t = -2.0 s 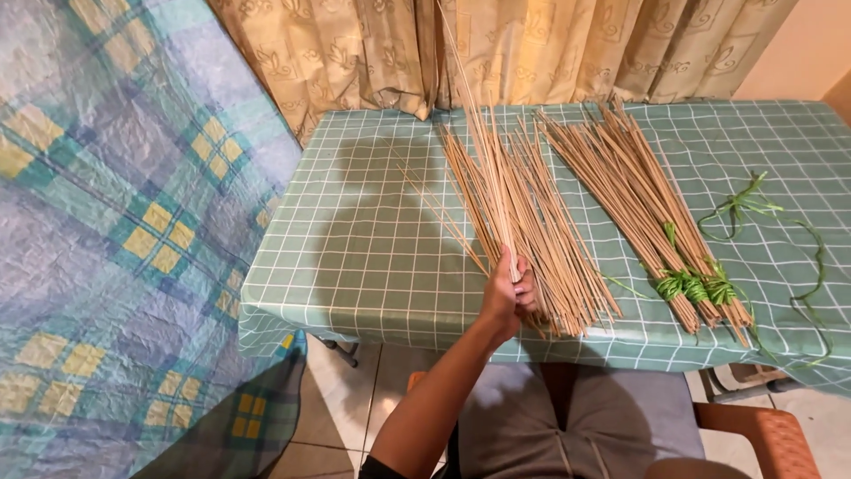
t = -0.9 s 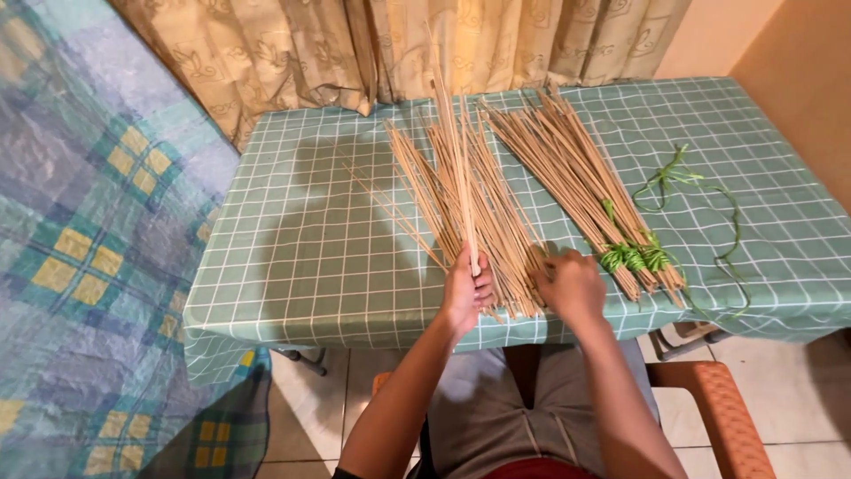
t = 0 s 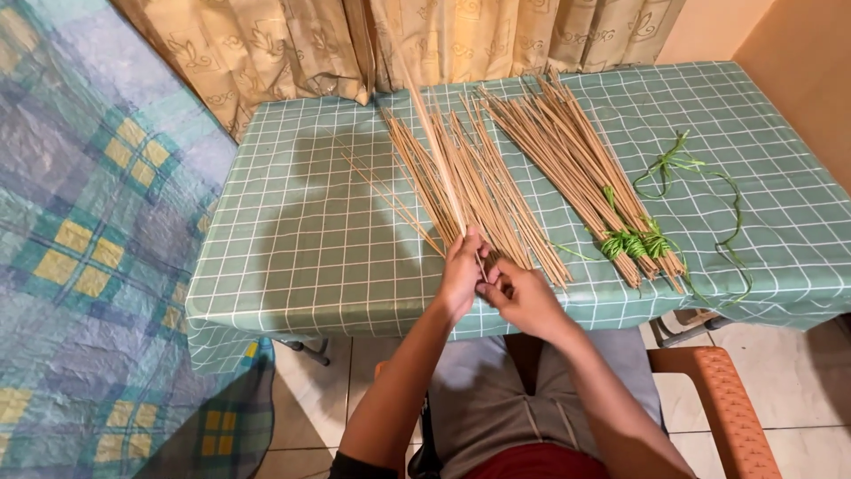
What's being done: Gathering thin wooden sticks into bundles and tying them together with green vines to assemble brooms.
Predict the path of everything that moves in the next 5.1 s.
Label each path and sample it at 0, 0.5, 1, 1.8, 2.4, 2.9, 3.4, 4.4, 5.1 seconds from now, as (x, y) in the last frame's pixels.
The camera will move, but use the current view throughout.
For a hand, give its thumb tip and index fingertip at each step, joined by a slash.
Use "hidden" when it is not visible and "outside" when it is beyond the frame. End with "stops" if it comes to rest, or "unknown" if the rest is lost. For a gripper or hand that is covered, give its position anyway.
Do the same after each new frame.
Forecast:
untied bunch of thin wooden sticks: (436, 153) (431, 160) (453, 162) (453, 155) (460, 159) (464, 157) (458, 160) (431, 166) (449, 167)
few thin wooden sticks: hidden hidden hidden hidden hidden (514, 196) (484, 191) hidden hidden
left hand: (473, 224)/(485, 244) (475, 228)/(488, 237) (466, 231)/(496, 249) (479, 225)/(498, 241) (484, 231)/(491, 246) (494, 239)/(492, 252) (491, 229)/(495, 247) (478, 221)/(488, 257) (445, 226)/(479, 256)
right hand: (485, 291)/(489, 287) (502, 316)/(509, 305) (546, 264)/(554, 264) (538, 260)/(526, 258) (533, 276)/(553, 273) (559, 267)/(559, 265) (519, 271)/(514, 261) (487, 299)/(483, 293) (504, 293)/(510, 296)

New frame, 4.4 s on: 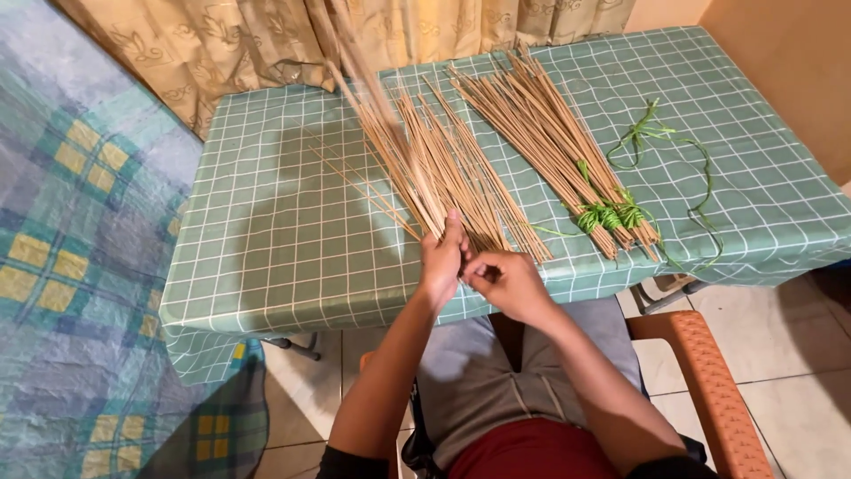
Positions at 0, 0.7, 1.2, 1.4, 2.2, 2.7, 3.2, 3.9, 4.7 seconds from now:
untied bunch of thin wooden sticks: (402, 149) (420, 149) (432, 142) (431, 140) (413, 139) (409, 136) (408, 141) (415, 142) (417, 147)
thin wooden stick: hidden hidden (495, 180) (508, 182) (510, 163) hidden hidden hidden hidden
left hand: (454, 203)/(467, 238) (420, 211)/(457, 239) (438, 210)/(466, 243) (438, 211)/(464, 242) (449, 204)/(468, 225) (455, 207)/(462, 232) (455, 205)/(464, 236) (460, 215)/(455, 252) (470, 213)/(466, 238)
right hand: (468, 281)/(463, 275) (484, 274)/(490, 276) (541, 242)/(548, 245) (556, 229)/(557, 229) (532, 233)/(528, 229) (473, 267)/(470, 261) (477, 313)/(480, 290) (529, 245)/(535, 241) (537, 238)/(534, 230)

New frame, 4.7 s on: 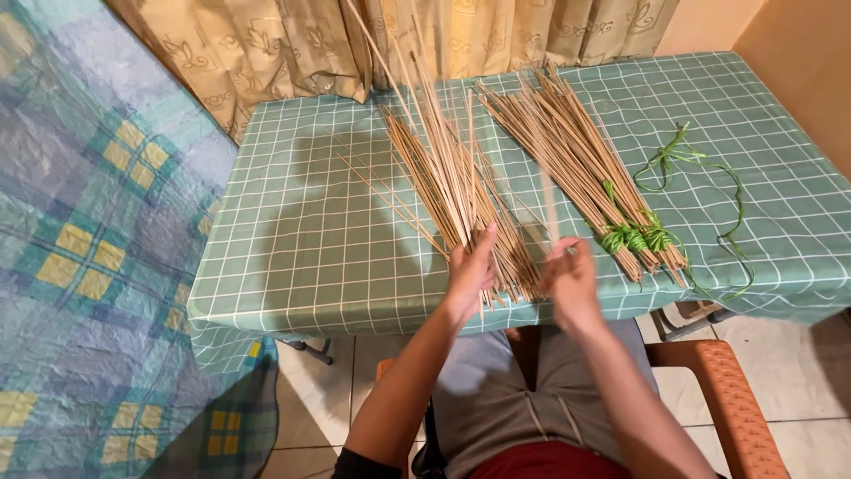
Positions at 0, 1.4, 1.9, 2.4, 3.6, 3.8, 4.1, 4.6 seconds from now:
untied bunch of thin wooden sticks: (444, 160) (449, 160) (447, 148) (437, 144) (433, 150) (433, 154) (452, 146) (441, 146)
left hand: (493, 227)/(487, 252) (439, 218)/(490, 243) (449, 219)/(480, 246) (445, 220)/(476, 245) (480, 222)/(482, 262) (484, 222)/(488, 264) (462, 216)/(483, 255) (443, 216)/(483, 247)
right hand: (558, 256)/(556, 247) (517, 272)/(527, 267) (546, 257)/(548, 260) (586, 240)/(586, 243) (492, 324)/(496, 296) (496, 305)/(507, 290) (526, 264)/(536, 254) (550, 269)/(547, 262)

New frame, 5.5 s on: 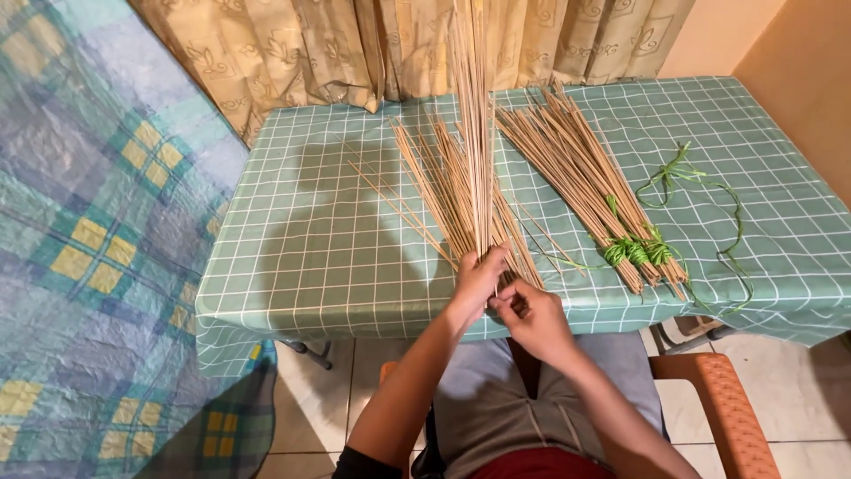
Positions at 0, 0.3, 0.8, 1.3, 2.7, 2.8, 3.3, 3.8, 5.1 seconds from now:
untied bunch of thin wooden sticks: (477, 146) (473, 143) (463, 150) (479, 158) (447, 160) (444, 157) (455, 161) (456, 153) (451, 161)
left hand: (503, 242)/(498, 261) (503, 243)/(502, 267) (500, 232)/(497, 266) (467, 225)/(493, 263) (484, 224)/(486, 252) (479, 225)/(483, 256) (489, 230)/(497, 263) (493, 234)/(488, 263) (482, 226)/(491, 251)
right hand: (497, 306)/(500, 302) (494, 326)/(497, 312) (498, 312)/(514, 308) (527, 290)/(527, 291) (488, 330)/(493, 321) (493, 326)/(494, 318) (503, 313)/(508, 300) (578, 268)/(575, 263) (523, 285)/(516, 283)

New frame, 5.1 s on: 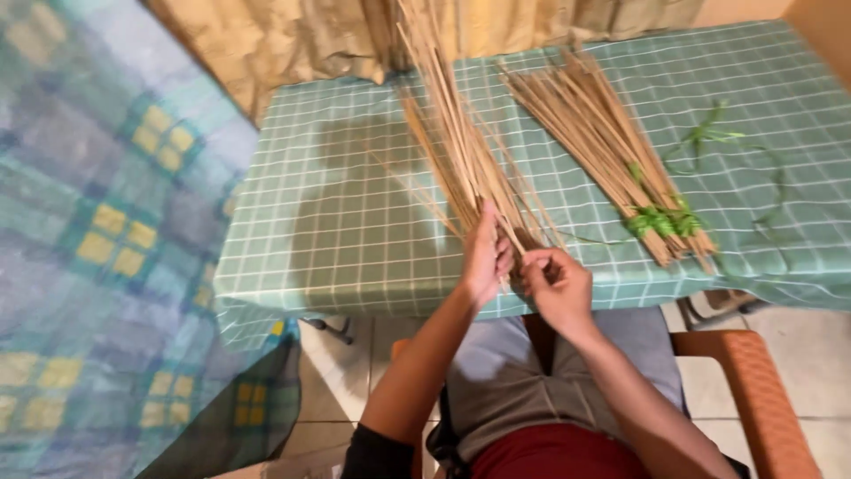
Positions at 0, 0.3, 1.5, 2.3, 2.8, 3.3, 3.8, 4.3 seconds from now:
untied bunch of thin wooden sticks: (455, 133) (457, 138) (460, 133) (471, 140) (477, 135) (454, 128) (454, 131) (471, 131)
left hand: (489, 201)/(500, 228) (502, 203)/(498, 231) (511, 215)/(501, 245) (518, 214)/(513, 253) (516, 213)/(509, 252) (506, 210)/(494, 245) (503, 212)/(492, 238) (503, 219)/(495, 232)
right hand: (534, 262)/(527, 260) (514, 272)/(511, 272) (508, 312)/(518, 289) (518, 291)/(529, 271) (524, 279)/(532, 270) (550, 245)/(557, 248) (573, 229)/(575, 226) (511, 264)/(507, 264)

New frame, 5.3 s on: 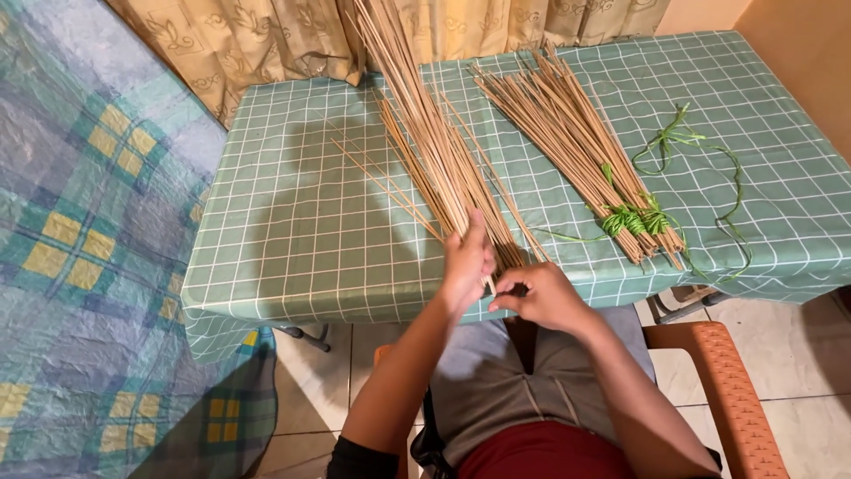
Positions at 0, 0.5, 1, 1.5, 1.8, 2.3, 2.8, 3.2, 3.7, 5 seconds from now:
untied bunch of thin wooden sticks: (425, 133) (455, 139) (419, 131) (424, 124) (423, 124) (419, 126) (421, 131) (408, 127) (402, 133) (429, 128)
left hand: (474, 201)/(481, 236) (499, 211)/(502, 262) (474, 202)/(474, 244) (477, 207)/(476, 244) (474, 210)/(472, 242) (473, 204)/(475, 242) (494, 212)/(484, 228) (467, 207)/(469, 234) (469, 206)/(473, 232) (483, 208)/(480, 239)
right hand: (490, 308)/(493, 294) (498, 297)/(505, 288) (517, 259)/(539, 246) (528, 245)/(533, 249) (558, 234)/(557, 237) (545, 239)/(536, 238) (489, 269)/(485, 269) (476, 289)/(484, 264) (507, 297)/(495, 253) (488, 310)/(496, 287)

